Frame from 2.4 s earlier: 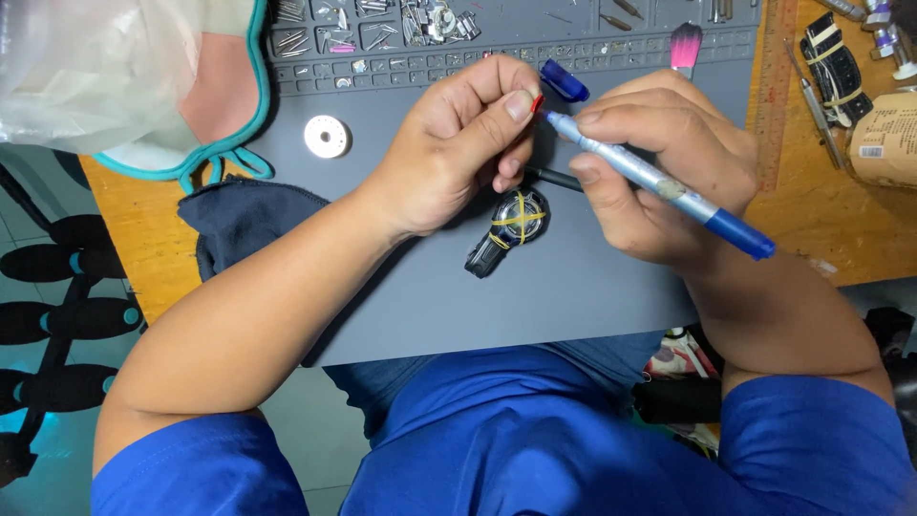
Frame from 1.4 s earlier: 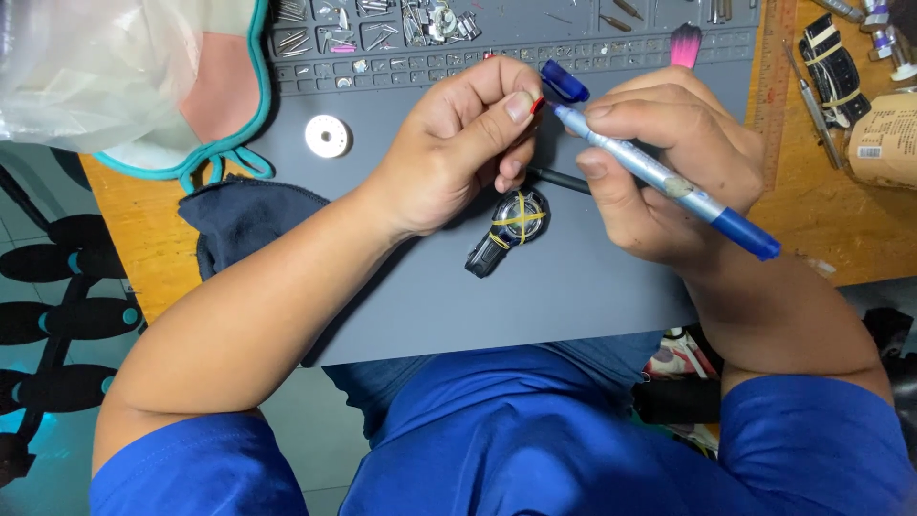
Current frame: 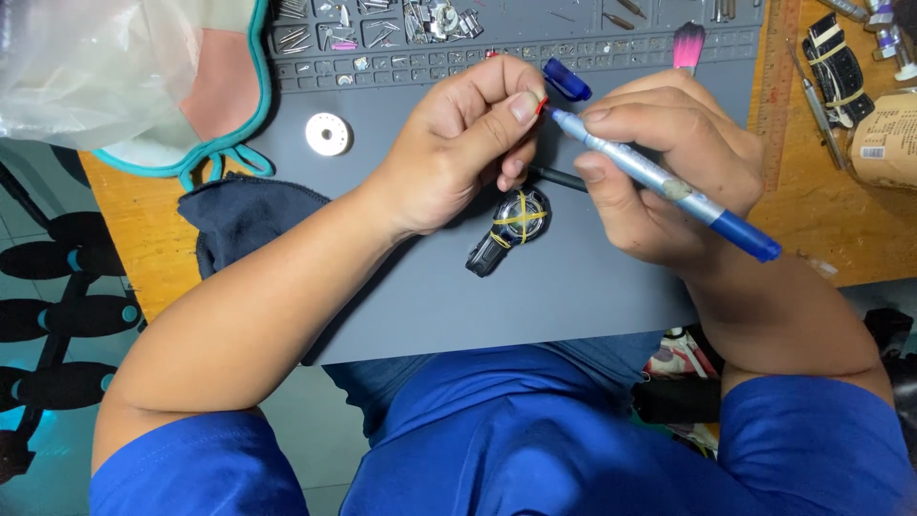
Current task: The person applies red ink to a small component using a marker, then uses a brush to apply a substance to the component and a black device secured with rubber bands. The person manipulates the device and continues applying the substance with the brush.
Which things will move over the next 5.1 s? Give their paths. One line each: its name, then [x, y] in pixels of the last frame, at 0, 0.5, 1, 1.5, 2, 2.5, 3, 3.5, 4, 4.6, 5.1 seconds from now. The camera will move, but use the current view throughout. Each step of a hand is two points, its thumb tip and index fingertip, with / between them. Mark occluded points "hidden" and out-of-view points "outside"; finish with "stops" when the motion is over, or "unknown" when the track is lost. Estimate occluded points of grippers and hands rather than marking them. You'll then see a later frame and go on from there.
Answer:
blue and silver marker: [665, 183] [681, 181] [697, 171] stops
right hand: [582, 149]/[596, 124] [596, 149]/[602, 120] [606, 142]/[615, 120] [600, 148]/[606, 121] stops

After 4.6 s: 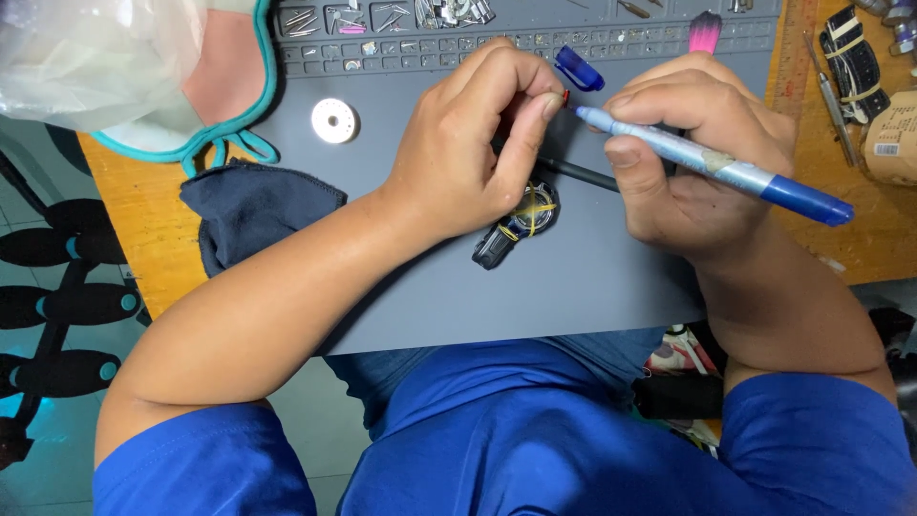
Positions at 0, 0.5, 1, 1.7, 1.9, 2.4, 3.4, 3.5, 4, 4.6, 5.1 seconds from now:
left hand: [545, 97]/[543, 109] [545, 97]/[541, 110] [541, 96]/[534, 116] [544, 97]/[532, 120] [544, 95]/[532, 117] [544, 97]/[532, 120] [546, 99]/[534, 116] [546, 102]/[530, 121] stops

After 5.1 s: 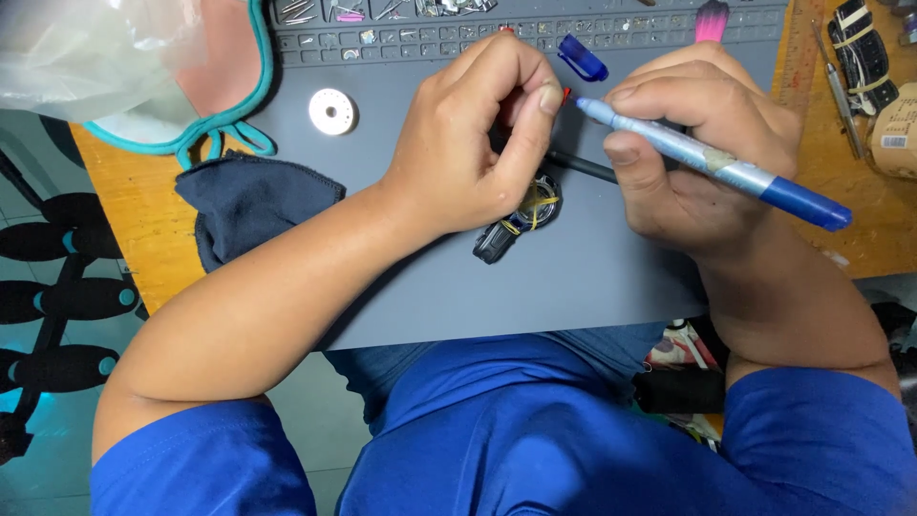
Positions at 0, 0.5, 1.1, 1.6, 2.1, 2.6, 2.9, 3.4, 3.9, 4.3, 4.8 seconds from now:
blue and silver marker: [712, 161] [718, 160] [713, 166] [722, 157] [722, 158] [721, 160] [722, 156] [719, 160] [721, 159] [729, 150] [727, 149]
right hand: [619, 132]/[624, 104] [621, 130]/[628, 107] [615, 143]/[617, 110] [625, 132]/[630, 98] [621, 134]/[627, 99] [623, 130]/[628, 102] [624, 131]/[629, 100] [620, 138]/[626, 102] [618, 139]/[624, 104] [631, 123]/[640, 94] [627, 119]/[636, 90]

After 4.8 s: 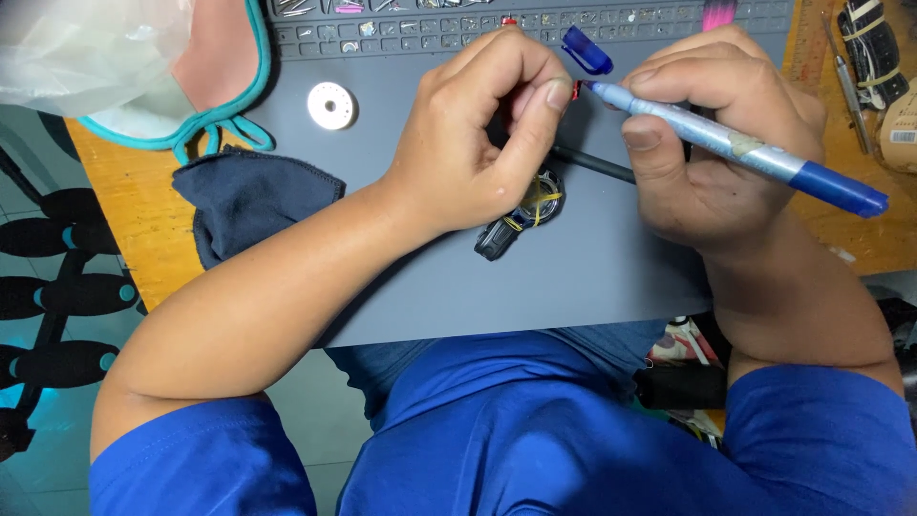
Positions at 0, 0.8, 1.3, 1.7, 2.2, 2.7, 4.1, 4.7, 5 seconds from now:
right hand: [633, 114]/[643, 84] [635, 121]/[637, 93] [634, 116]/[640, 94] [633, 123]/[639, 100] [634, 120]/[639, 97] [630, 130]/[632, 102] [644, 116]/[647, 94] [643, 112]/[636, 101] [644, 116]/[647, 96]

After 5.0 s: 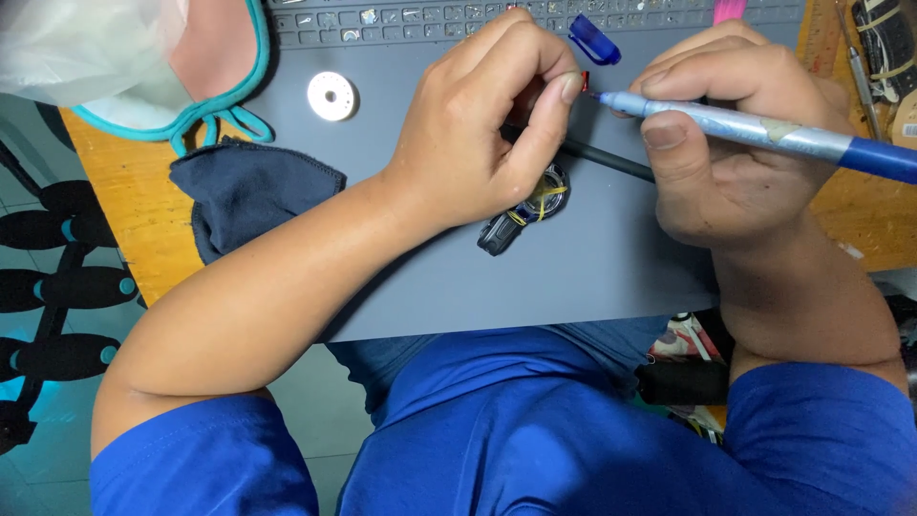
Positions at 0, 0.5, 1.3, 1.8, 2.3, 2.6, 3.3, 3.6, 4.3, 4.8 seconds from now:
blue and silver marker: [765, 132] [755, 148] [750, 152] [750, 155] [751, 153] [751, 154] [760, 145] [763, 145] [755, 153] [753, 150]
left hand: [564, 75]/[560, 95] [559, 77]/[547, 102] [557, 78]/[545, 103] [562, 79]/[548, 104] [563, 78]/[549, 103] [564, 81]/[549, 106] [554, 70]/[540, 102] [559, 79]/[550, 102] stops
right hand: [654, 106]/[657, 86] [648, 115]/[648, 92] [642, 119]/[650, 89] [643, 126]/[644, 96] [643, 120]/[647, 91] [643, 121]/[649, 95] [660, 116]/[665, 85] [663, 112]/[665, 85] [652, 128]/[654, 91] [645, 115]/[650, 91]

